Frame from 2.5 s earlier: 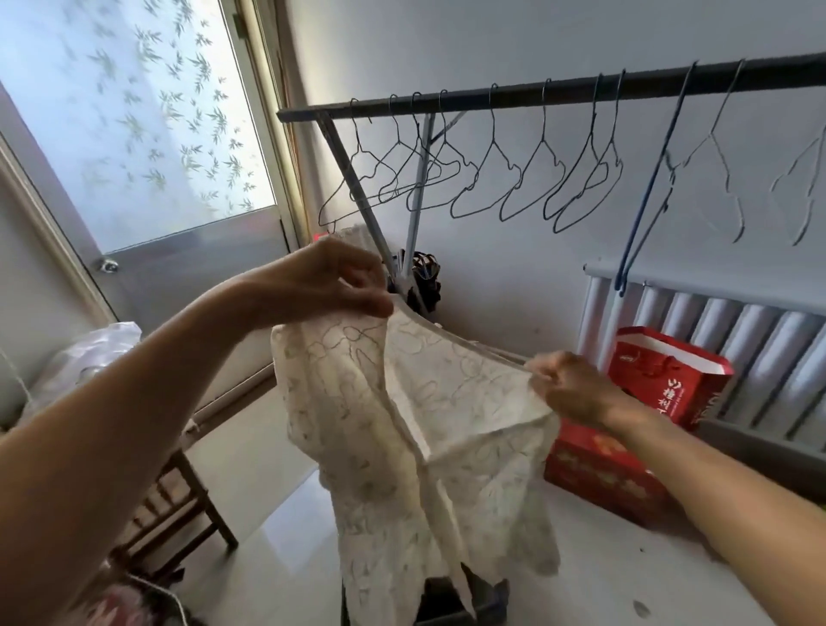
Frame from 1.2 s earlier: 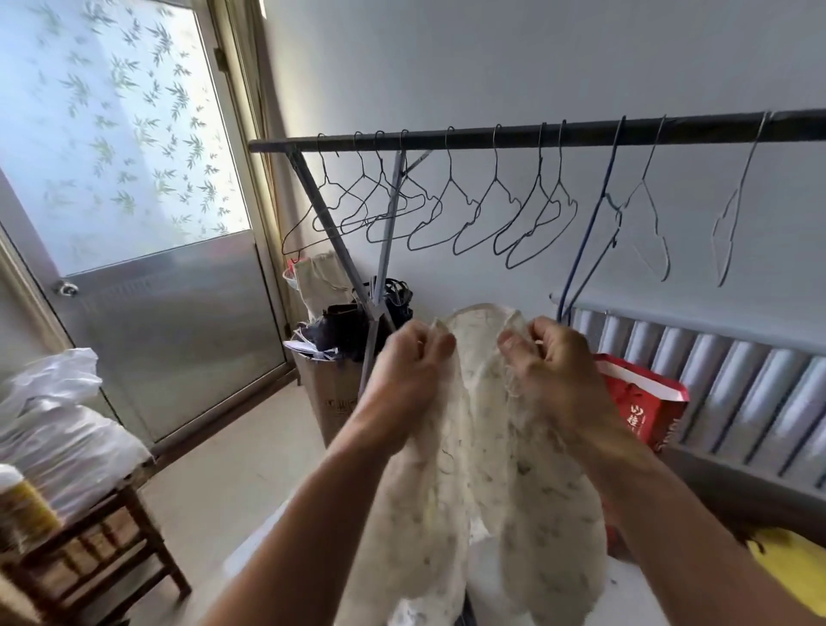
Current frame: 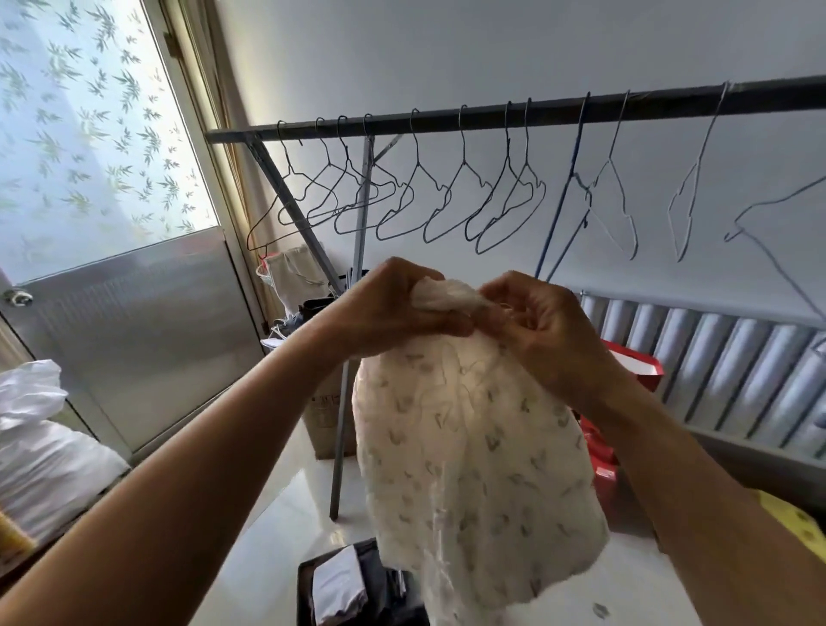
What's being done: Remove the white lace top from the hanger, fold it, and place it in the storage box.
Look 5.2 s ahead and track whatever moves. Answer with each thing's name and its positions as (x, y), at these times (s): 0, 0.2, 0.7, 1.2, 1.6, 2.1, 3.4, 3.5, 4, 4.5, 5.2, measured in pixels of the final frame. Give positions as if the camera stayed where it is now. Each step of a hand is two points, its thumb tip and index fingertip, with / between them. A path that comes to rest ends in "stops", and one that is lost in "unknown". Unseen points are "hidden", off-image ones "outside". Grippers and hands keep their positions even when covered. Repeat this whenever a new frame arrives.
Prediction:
white lace top: (471, 452) (439, 447) (454, 454) (428, 455) (425, 442) (469, 420) (463, 506) (460, 503) (499, 464) (482, 466) (502, 437)
left hand: (478, 328)/(451, 318) (467, 295)/(442, 304) (424, 341)/(420, 340) (469, 298)/(460, 309) (457, 277)/(446, 280) (434, 400)/(411, 325) (434, 335)/(442, 349) (433, 337)/(443, 350) (455, 407)/(452, 384) (432, 367)/(386, 316) (440, 397)/(426, 371)
right hand: (469, 307)/(466, 302) (491, 371)/(492, 366) (517, 336)/(525, 338) (453, 353)/(453, 371) (422, 407)/(420, 388) (465, 354)/(462, 339) (533, 437)/(494, 406) (501, 435)/(487, 408) (549, 357)/(516, 363) (526, 380)/(510, 379) (538, 354)/(559, 394)

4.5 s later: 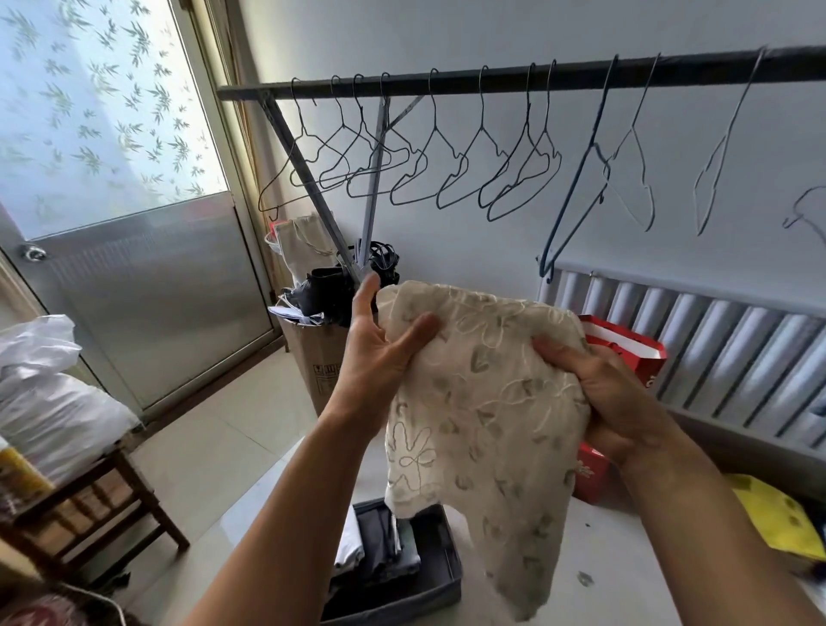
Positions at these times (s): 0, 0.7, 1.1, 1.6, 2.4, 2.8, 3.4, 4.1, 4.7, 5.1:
white lace top: (484, 419) (505, 395) (487, 406) (501, 434) (352, 384) (308, 370) (334, 447) (365, 535) (377, 543) (382, 549)
left hand: (441, 323)/(397, 274) (447, 353)/(434, 329) (428, 348)/(447, 346) (439, 397)/(462, 373) (300, 385)/(302, 350) (261, 369)/(252, 339) (295, 451)/(297, 434) (330, 512)/(345, 504) (375, 542)/(368, 515) (373, 555)/(376, 517)
right hand: (532, 340)/(517, 339) (546, 317)/(564, 353) (538, 359)/(543, 294) (585, 395)/(536, 383) (366, 340)/(362, 362) (316, 337)/(314, 356) (337, 427)/(341, 440) (372, 533)/(372, 534) (366, 550)/(371, 559) (366, 571)/(372, 580)

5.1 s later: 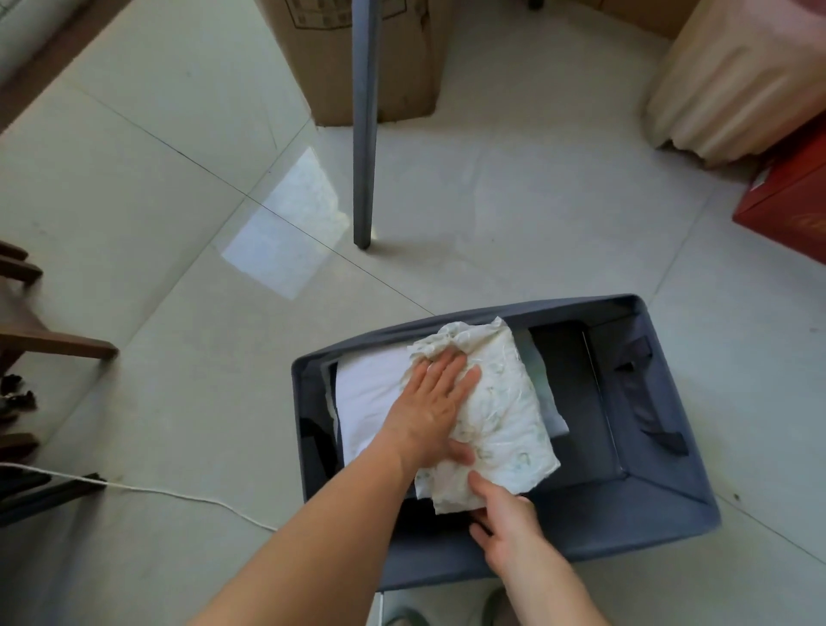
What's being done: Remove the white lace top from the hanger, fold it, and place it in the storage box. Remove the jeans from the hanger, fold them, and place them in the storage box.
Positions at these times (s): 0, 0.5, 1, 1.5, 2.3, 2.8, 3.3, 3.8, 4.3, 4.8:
white lace top: (488, 413) (483, 415) (475, 428) stops
left hand: (476, 447)/(477, 358) (464, 417)/(446, 342) (498, 519)/(467, 457) unknown
right hand: (463, 476)/(473, 482) (513, 481)/(510, 469) (583, 521)/(564, 495) unknown

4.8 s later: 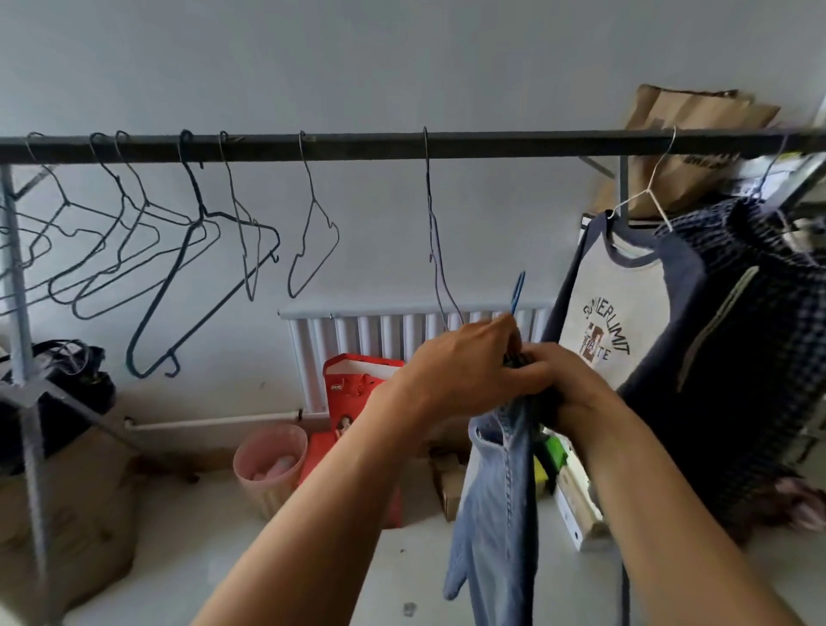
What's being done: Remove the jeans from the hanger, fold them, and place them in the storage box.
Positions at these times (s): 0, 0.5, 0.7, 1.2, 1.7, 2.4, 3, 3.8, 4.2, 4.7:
blue jeans: (499, 503) (465, 487) (466, 494) (433, 516) (460, 505) (313, 616) outside outside outside (197, 612)
light blue plastic hanger: (515, 303) (514, 351) (538, 346) (577, 260) (558, 265) (425, 310) stops
left hand: (551, 364)/(514, 350) (477, 448)/(468, 436) (477, 452)/(469, 434) (472, 435)/(453, 432) (452, 388)/(449, 391) (272, 463)/(266, 399) outside outside/(78, 521) (86, 523)/(2, 447) (65, 466)/(88, 449)
right hand: (505, 370)/(499, 372) (491, 359)/(497, 372) (520, 320)/(544, 332) (579, 252)/(576, 266) (563, 257)/(552, 273) (308, 406)/(315, 422) (166, 534)/(239, 499) (42, 507)/(124, 469) (137, 452)/(162, 408) (146, 420)/(208, 364)

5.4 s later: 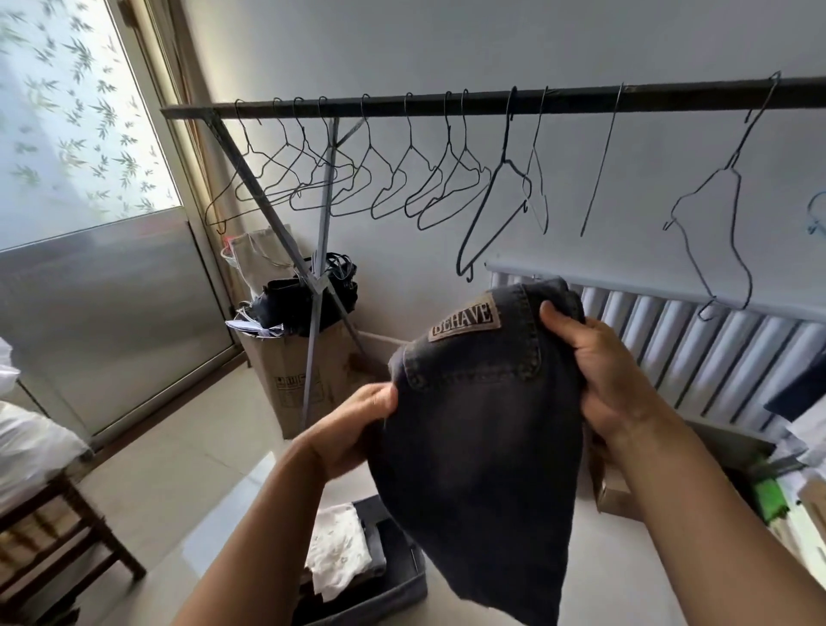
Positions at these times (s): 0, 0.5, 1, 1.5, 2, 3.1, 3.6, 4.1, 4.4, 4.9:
blue jeans: (484, 445) (440, 435) (459, 453) (461, 448) (463, 421) (444, 423) (418, 457) (464, 409) (474, 395) (455, 428)
left hand: (413, 402)/(440, 402) (387, 368)/(405, 365) (417, 409)/(407, 358) (407, 326)/(392, 296) (398, 362)/(394, 319) (390, 319)/(391, 315) (433, 310)/(409, 309) (439, 307)/(393, 287) (411, 415)/(421, 406) (418, 416)/(420, 399)
right hand: (532, 307)/(512, 314) (509, 382)/(489, 343) (505, 400)/(493, 359) (529, 328)/(536, 320) (530, 355)/(531, 325) (558, 328)/(572, 327) (419, 409)/(434, 368) (489, 360)/(482, 362) (510, 336)/(499, 325) (518, 343)/(510, 347)

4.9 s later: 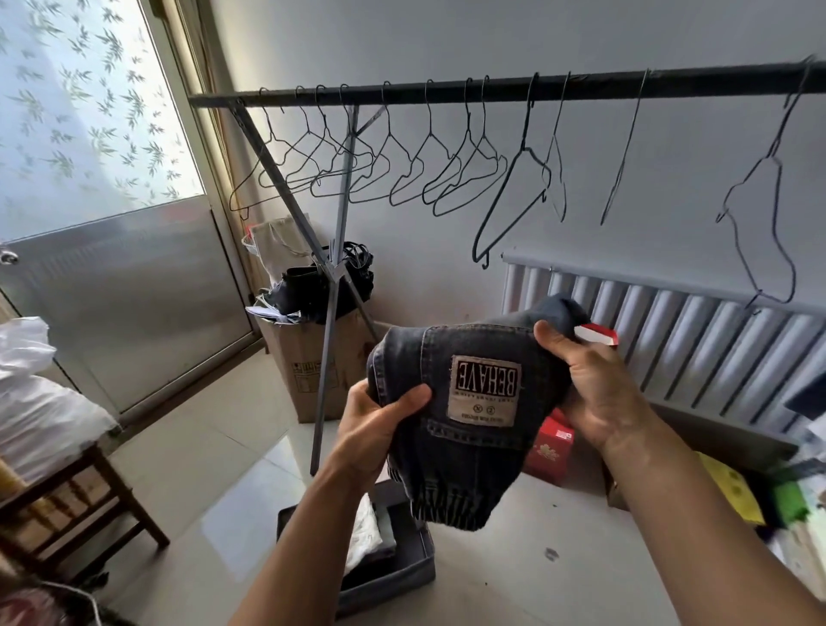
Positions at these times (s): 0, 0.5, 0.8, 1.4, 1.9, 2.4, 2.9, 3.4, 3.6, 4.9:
blue jeans: (467, 407) (458, 408) (465, 418) (471, 388) (428, 436) (312, 399) (298, 420) (313, 486) (312, 505) (315, 538)
left hand: (432, 393)/(434, 378) (441, 379)/(438, 358) (466, 363)/(458, 339) (462, 333)/(445, 356) (338, 379)/(374, 384) (261, 351)/(282, 363) (280, 397)/(259, 407) (302, 475)/(279, 486) (301, 498)/(274, 501) (311, 556)/(304, 517)
right hand: (532, 326)/(523, 330) (477, 359)/(496, 295) (464, 390)/(483, 381) (445, 413)/(456, 353) (435, 353)/(448, 355) (339, 362)/(329, 377) (311, 399)/(316, 410) (338, 473)/(334, 483) (319, 507)/(326, 505) (317, 542)/(319, 508)

